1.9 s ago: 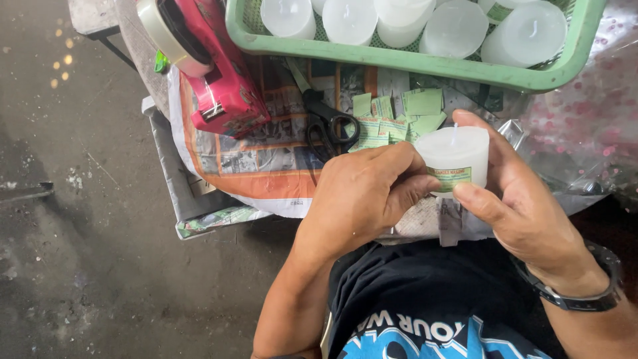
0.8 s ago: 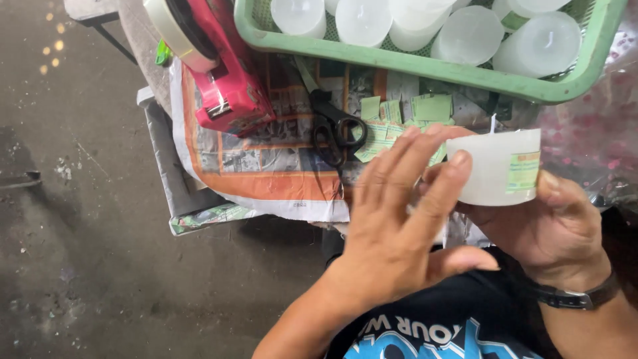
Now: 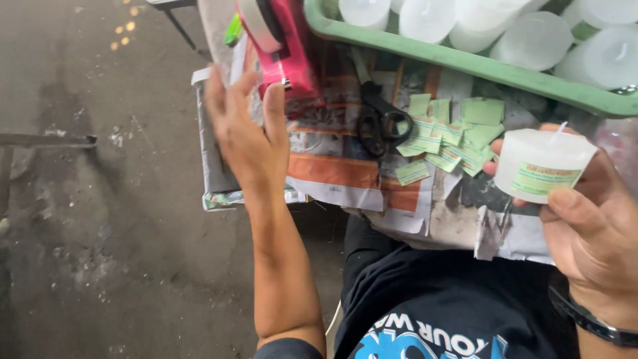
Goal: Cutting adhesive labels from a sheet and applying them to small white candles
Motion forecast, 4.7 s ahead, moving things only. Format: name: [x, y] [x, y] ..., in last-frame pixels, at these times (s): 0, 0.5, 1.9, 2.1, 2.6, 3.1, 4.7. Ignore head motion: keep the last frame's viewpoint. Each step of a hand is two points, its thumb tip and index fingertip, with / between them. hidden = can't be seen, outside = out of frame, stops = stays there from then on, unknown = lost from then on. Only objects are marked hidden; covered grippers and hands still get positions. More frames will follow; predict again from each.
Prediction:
small white candle: [543, 166] [527, 171] [490, 187] [482, 193] [470, 200] [499, 210] [633, 61]
small white candle: [603, 60] [603, 60] [603, 60] [603, 60] [603, 60] [603, 60] outside
green printed paper label: [545, 181] [527, 185] [506, 198] [497, 203] [472, 213] [535, 233] hidden
left hand: [276, 89]/[263, 77] [282, 104]/[293, 106] [517, 193]/[531, 166] [507, 199]/[519, 166] [483, 159]/[480, 144] [499, 237]/[521, 173] [622, 76]/outside
right hand: [550, 192]/[540, 132] [535, 194]/[523, 137] [523, 195]/[503, 150] [509, 216]/[499, 153] [474, 220]/[481, 164] [565, 199]/[520, 171] outside

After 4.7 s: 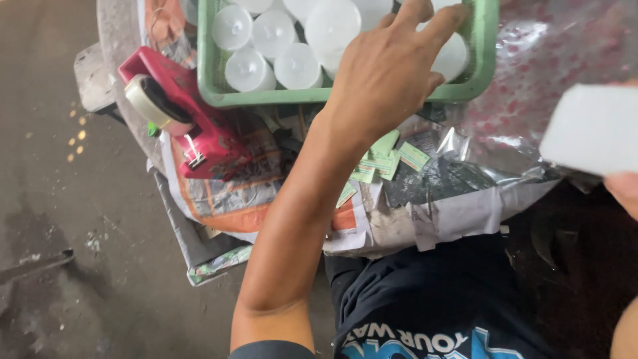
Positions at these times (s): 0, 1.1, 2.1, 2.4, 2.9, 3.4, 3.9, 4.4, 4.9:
small white candle: [593, 130] [433, 163] [425, 157] [407, 162] [408, 162] [407, 162] [423, 164] [433, 159] [422, 163]
green printed paper label: hidden hidden [405, 175] [403, 172] [407, 176] [405, 174] [419, 182] [432, 172] [420, 174]
left hand: [435, 73]/[448, 12] [372, 155]/[372, 146] [391, 174]/[379, 172] [388, 173]/[375, 186] [390, 175]/[374, 187] [388, 174]/[372, 187] [332, 177]/[327, 185] [173, 153]/[189, 158] [197, 186]/[203, 189]
right hand: [585, 173]/[599, 91] [465, 144]/[414, 140] [421, 174]/[421, 115] [415, 180]/[408, 120] [416, 179]/[405, 121] [418, 173]/[404, 123] [424, 183]/[413, 123] [434, 177]/[424, 117] [420, 175]/[399, 124]

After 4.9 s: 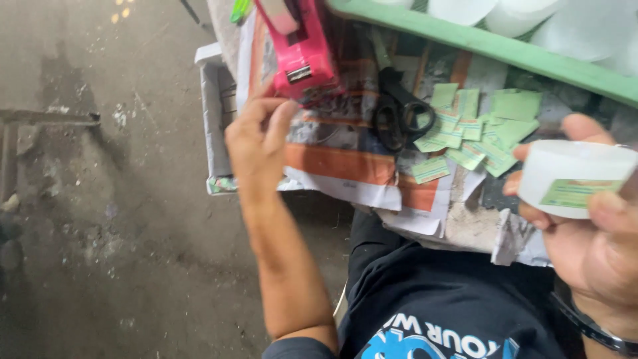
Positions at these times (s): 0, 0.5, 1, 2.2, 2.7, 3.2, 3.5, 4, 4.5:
small white candle: [575, 178] [562, 178] [570, 186] [606, 177] [582, 179] [526, 176] [534, 173] [550, 177] [527, 190]
green printed paper label: [578, 193] [551, 196] [565, 207] [615, 187] [585, 190] [534, 197] [538, 187] [549, 199] [536, 204]
left hand: [286, 102]/[289, 108] [538, 215]/[510, 209] [545, 199]/[488, 183] [354, 114]/[314, 69] [286, 71]/[299, 87] [284, 119]/[292, 124] [521, 197]/[535, 197] [576, 178]/[583, 184] [557, 190]/[567, 181]
right hand: [593, 198]/[571, 119] [576, 197]/[581, 125] [585, 212]/[582, 130] [634, 206]/[608, 127] [598, 204]/[585, 126] [552, 189]/[535, 137] [566, 177]/[535, 132] [573, 183]/[546, 136] [550, 195]/[535, 155]

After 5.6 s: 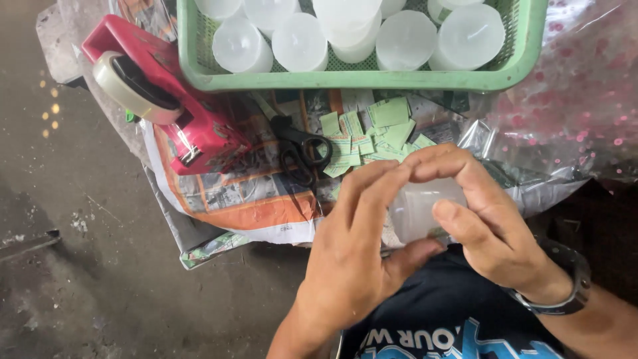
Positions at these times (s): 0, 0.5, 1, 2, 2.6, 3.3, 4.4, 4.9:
small white candle: [427, 209] [397, 213] [379, 172] [321, 85] [365, 75] [411, 30] stops
small white candle: [406, 41] [406, 41] [406, 41] [406, 41] [483, 25] outside [544, 149] [495, 149]
green printed paper label: [438, 232] [420, 239] [407, 190] [357, 101] [417, 95] hidden hidden hidden
left hand: [439, 240]/[404, 172] [408, 255]/[373, 195] [404, 208]/[358, 145] [354, 117]/[285, 53] [410, 119]/[334, 38] [430, 66]/outside [386, 118]/[373, 119] [349, 124]/[350, 117]
right hand: [441, 205]/[413, 177] [450, 73]/[491, 15] [475, 24]/[502, 1] [392, 48]/[435, 6] [396, 64]/[381, 19] outside [595, 164]/[517, 107] [527, 149]/[470, 115]

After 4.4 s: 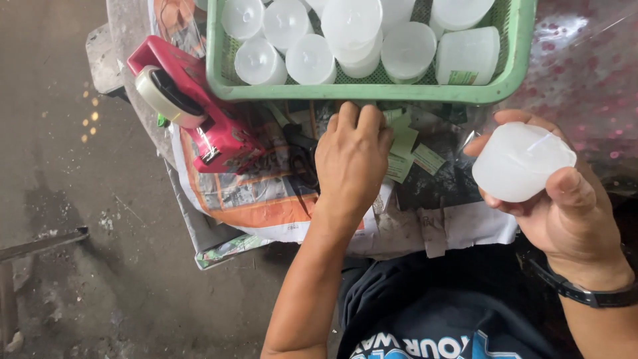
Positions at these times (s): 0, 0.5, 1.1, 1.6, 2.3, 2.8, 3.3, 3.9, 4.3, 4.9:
small white candle: [521, 162] [478, 161] [430, 161] [409, 169] [416, 169] [423, 170] [411, 175] [406, 187] [400, 196] [407, 195]
green printed paper label: hidden hidden [425, 181] [410, 185] [420, 186] [430, 187] [426, 183] [410, 204] [402, 213] [423, 207]
left hand: [385, 130]/[372, 131] [348, 135]/[350, 129] [404, 203]/[411, 182] [398, 188]/[371, 173] [355, 190]/[331, 174] [189, 150]/[201, 152] [214, 181]/[218, 187] [375, 238]/[357, 236] [374, 215]/[354, 212] [362, 224]/[334, 231]
right hand: [560, 175]/[502, 123] [501, 160]/[459, 129] [443, 175]/[423, 124] [427, 193]/[415, 128] [426, 190]/[413, 128] [432, 194]/[413, 130] [424, 195]/[393, 141] [411, 209]/[404, 141] [413, 218]/[404, 149] [424, 210]/[394, 159]

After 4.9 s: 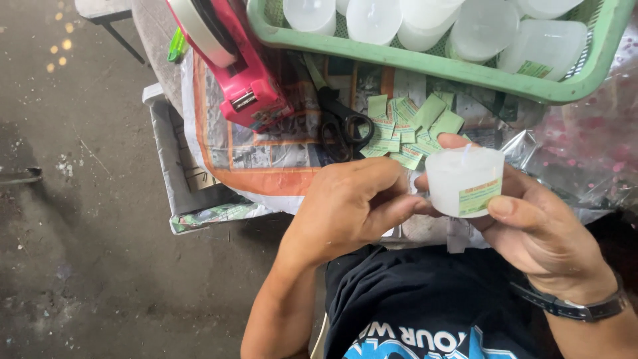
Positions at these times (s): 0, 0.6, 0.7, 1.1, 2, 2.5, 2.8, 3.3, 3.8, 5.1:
small white candle: [465, 182] [462, 176] [462, 177] [483, 183] [475, 160] [476, 168] [489, 167] [465, 167] [465, 178] [470, 183]
green printed paper label: [480, 196] [461, 194] [462, 196] [505, 189] [474, 167] [482, 182] [506, 179] [479, 186] hidden [470, 203]
left hand: [424, 203]/[387, 207] [442, 192]/[402, 196] [444, 194]/[404, 198] [435, 195]/[405, 159] [499, 257]/[504, 171] [223, 90]/[226, 99] [217, 96]/[237, 100] [234, 145]/[236, 143] [469, 188]/[490, 191] [461, 189]/[456, 140]
right hand: [491, 199]/[448, 142] [473, 200]/[459, 132] [476, 202]/[460, 134] [525, 190]/[446, 156] [501, 184]/[470, 130] [508, 187]/[470, 137] [531, 186]/[492, 127] [472, 200]/[465, 133] [457, 204]/[454, 150] [458, 218]/[473, 156]

